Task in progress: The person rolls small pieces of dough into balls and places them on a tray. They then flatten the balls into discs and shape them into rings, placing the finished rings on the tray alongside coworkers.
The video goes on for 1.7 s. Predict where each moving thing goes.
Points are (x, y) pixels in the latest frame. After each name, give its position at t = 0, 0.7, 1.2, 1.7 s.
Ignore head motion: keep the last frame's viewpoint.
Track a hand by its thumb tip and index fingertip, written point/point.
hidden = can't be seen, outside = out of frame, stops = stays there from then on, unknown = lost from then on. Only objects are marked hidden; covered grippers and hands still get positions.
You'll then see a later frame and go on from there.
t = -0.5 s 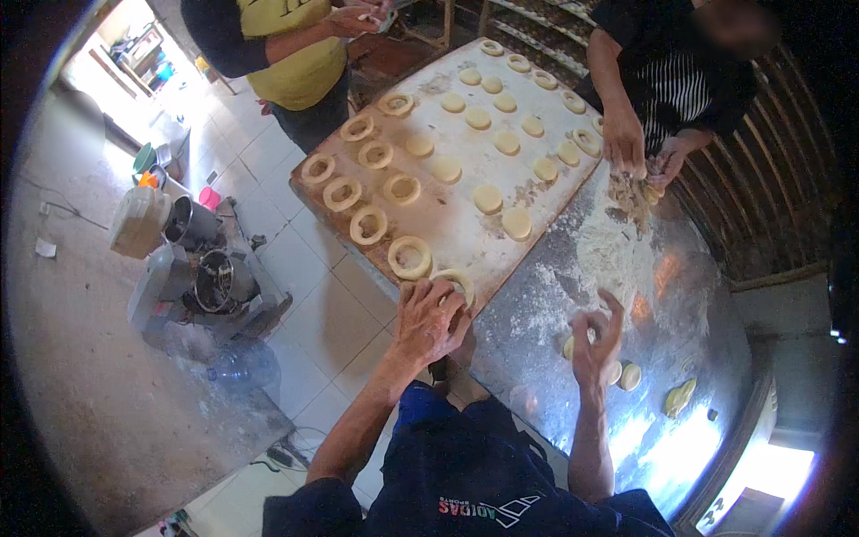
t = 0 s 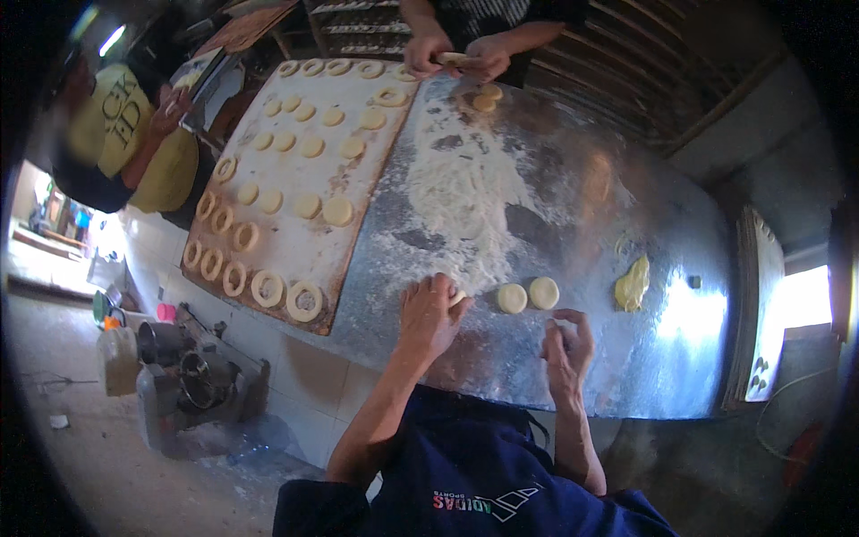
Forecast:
pale dough disc: (455, 295) (495, 328) (428, 308) (412, 387)
left hand: (467, 300)/(452, 292) (481, 306)/(469, 241) (383, 275)/(339, 250) (387, 366)/(331, 357)
right hand: (543, 322)/(544, 314) (496, 319)/(509, 303) (450, 313)/(440, 264) (403, 366)/(383, 336)

